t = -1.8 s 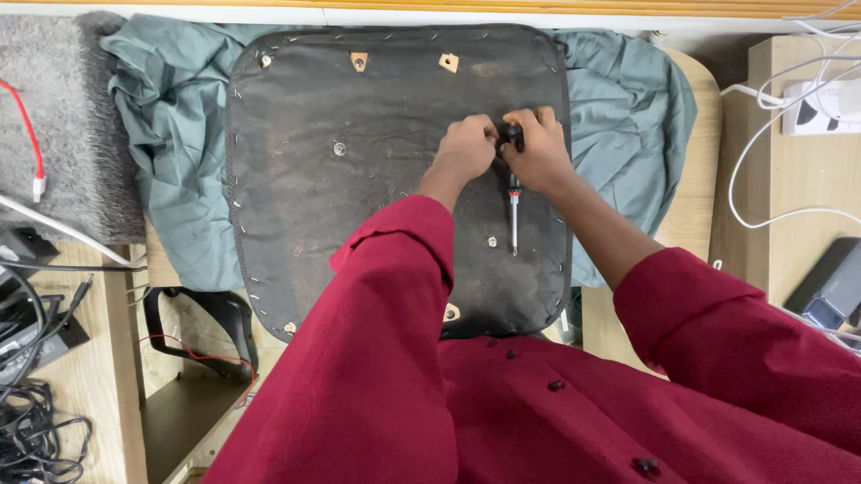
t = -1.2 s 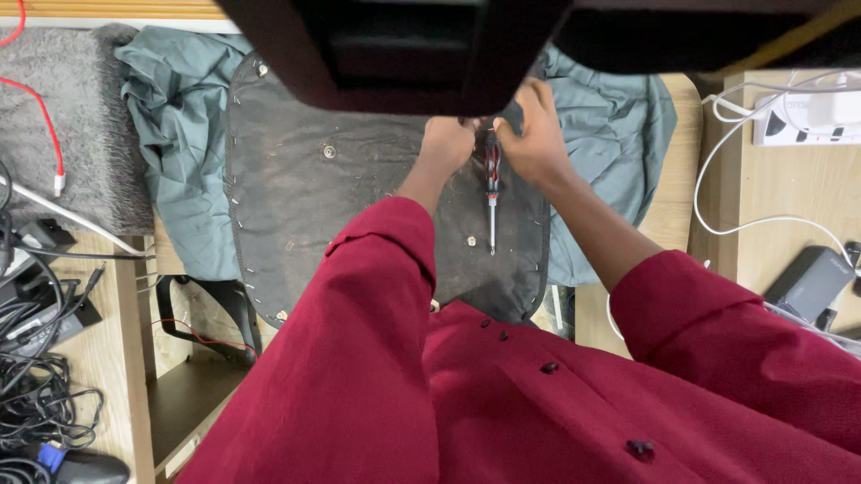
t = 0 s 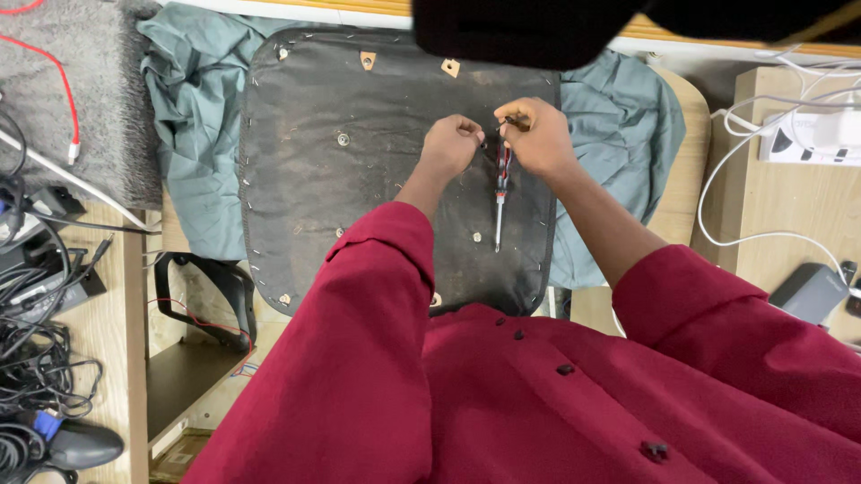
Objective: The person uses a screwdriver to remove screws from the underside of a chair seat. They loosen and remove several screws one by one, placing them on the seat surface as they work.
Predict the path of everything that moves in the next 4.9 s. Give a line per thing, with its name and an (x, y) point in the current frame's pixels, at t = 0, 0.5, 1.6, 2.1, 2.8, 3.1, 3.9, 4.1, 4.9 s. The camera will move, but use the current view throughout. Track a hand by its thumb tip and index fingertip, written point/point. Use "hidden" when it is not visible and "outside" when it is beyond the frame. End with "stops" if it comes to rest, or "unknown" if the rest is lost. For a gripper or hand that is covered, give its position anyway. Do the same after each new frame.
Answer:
red and black screwdriver: (502, 190) (502, 190) (502, 190) (502, 190) (502, 190) (467, 271) (519, 233) (523, 238) (412, 217)
dark metal screw: (513, 121) (505, 120) (493, 118) (484, 160) (473, 209) (470, 230) stops
left hand: (480, 134)/(474, 129) (498, 125)/(497, 126) (490, 132)/(488, 129) (474, 141)/(474, 136) (468, 187)/(466, 164) (442, 187)/(448, 169) (397, 184)/(396, 170) (368, 169)/(362, 156) (359, 170)/(357, 160)
right hand: (503, 128)/(500, 114) (503, 129)/(501, 120) (497, 123)/(493, 113) (510, 136)/(515, 145) (491, 184)/(486, 175) (503, 193)/(499, 181) (545, 170)/(561, 148) (546, 169)/(564, 146) (445, 161)/(469, 138)

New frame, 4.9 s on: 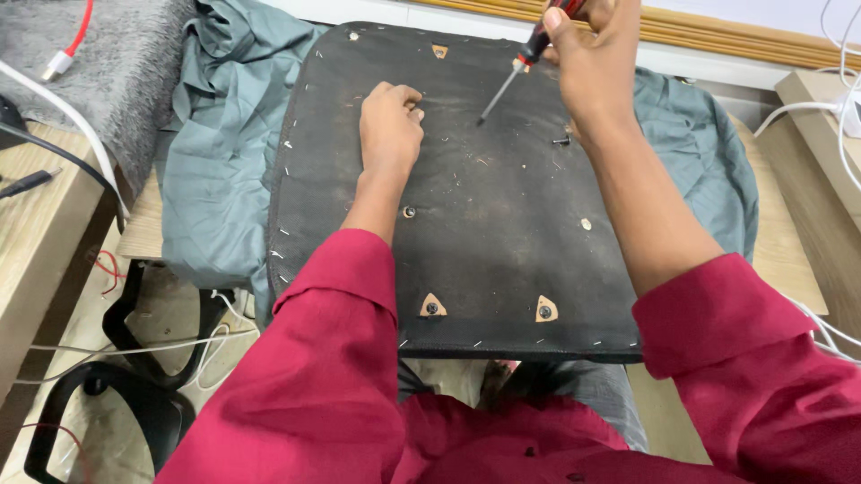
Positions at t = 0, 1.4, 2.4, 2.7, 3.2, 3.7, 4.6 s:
red and black screwdriver: (522, 62) (434, 44) (423, 36) (432, 34) (441, 39) (439, 36) (677, 164)
dark metal screw: (428, 117) (428, 117) (413, 105) (407, 101) (408, 101) (410, 98) (502, 108)
left hand: (416, 112)/(416, 100) (412, 105)/(409, 105) (417, 106)/(405, 97) (415, 104)/(406, 93) (414, 108)/(410, 95) (416, 108)/(411, 93) (355, 93)/(321, 82)
right hand: (555, 22)/outside (443, 14)/outside (404, 10)/outside outside outside outside (674, 109)/(687, 119)

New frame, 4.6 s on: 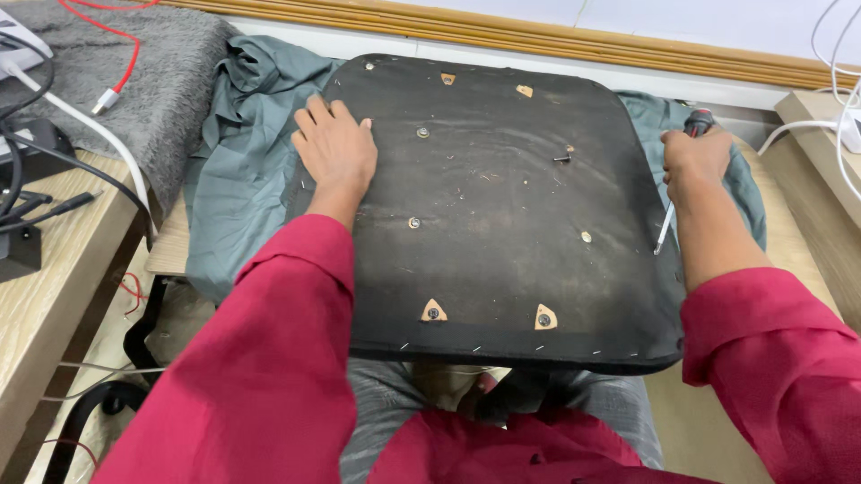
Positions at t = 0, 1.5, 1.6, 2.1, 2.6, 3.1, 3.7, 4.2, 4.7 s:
red and black screwdriver: (677, 188) (741, 132) (718, 108) (550, 87) (530, 73) (534, 65) (530, 69) (525, 72) (511, 62)
black chair seat: (482, 192) (564, 194) stops
dark metal screw: (422, 133) (422, 133) (422, 133) (459, 131) (496, 128) stops
left hand: (365, 121)/(334, 112) (449, 124)/(435, 103) (483, 130)/(479, 107) (500, 132)/(490, 124) stops
right hand: (663, 133)/(676, 142) (707, 138)/(740, 128) (684, 109)/(718, 105) (553, 48)/(589, 8) (535, 38)/outside (537, 28)/outside (536, 32)/outside (530, 37)/outside (511, 18)/outside

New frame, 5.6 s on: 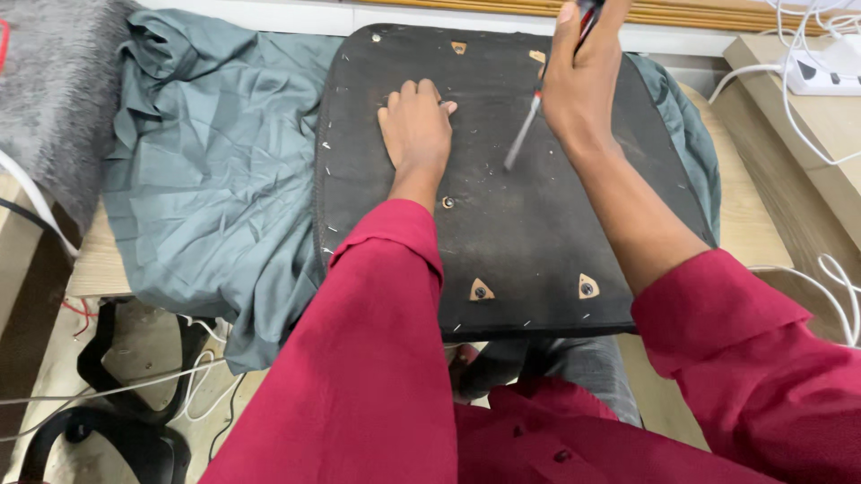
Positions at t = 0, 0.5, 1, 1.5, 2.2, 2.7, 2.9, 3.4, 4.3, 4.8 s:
red and black screwdriver: (542, 86) (542, 188) (544, 191) (540, 197) (536, 195) (533, 189) (528, 173) (524, 161) stops
left hand: (447, 105)/(435, 101) (457, 111)/(439, 91) (457, 105)/(456, 101) (451, 112)/(436, 107) (450, 109)/(450, 96) (448, 105)/(435, 101) (446, 98)/(434, 92) (453, 109)/(453, 100) (453, 106)/(435, 103) (452, 109)/(450, 101)
right hand: (562, 19)/outside (534, 131)/(537, 109) (530, 134)/(539, 115) (526, 135)/(532, 116) (521, 133)/(531, 114) (518, 130)/(527, 113) (512, 112)/(519, 95) (514, 101)/(520, 87) stops

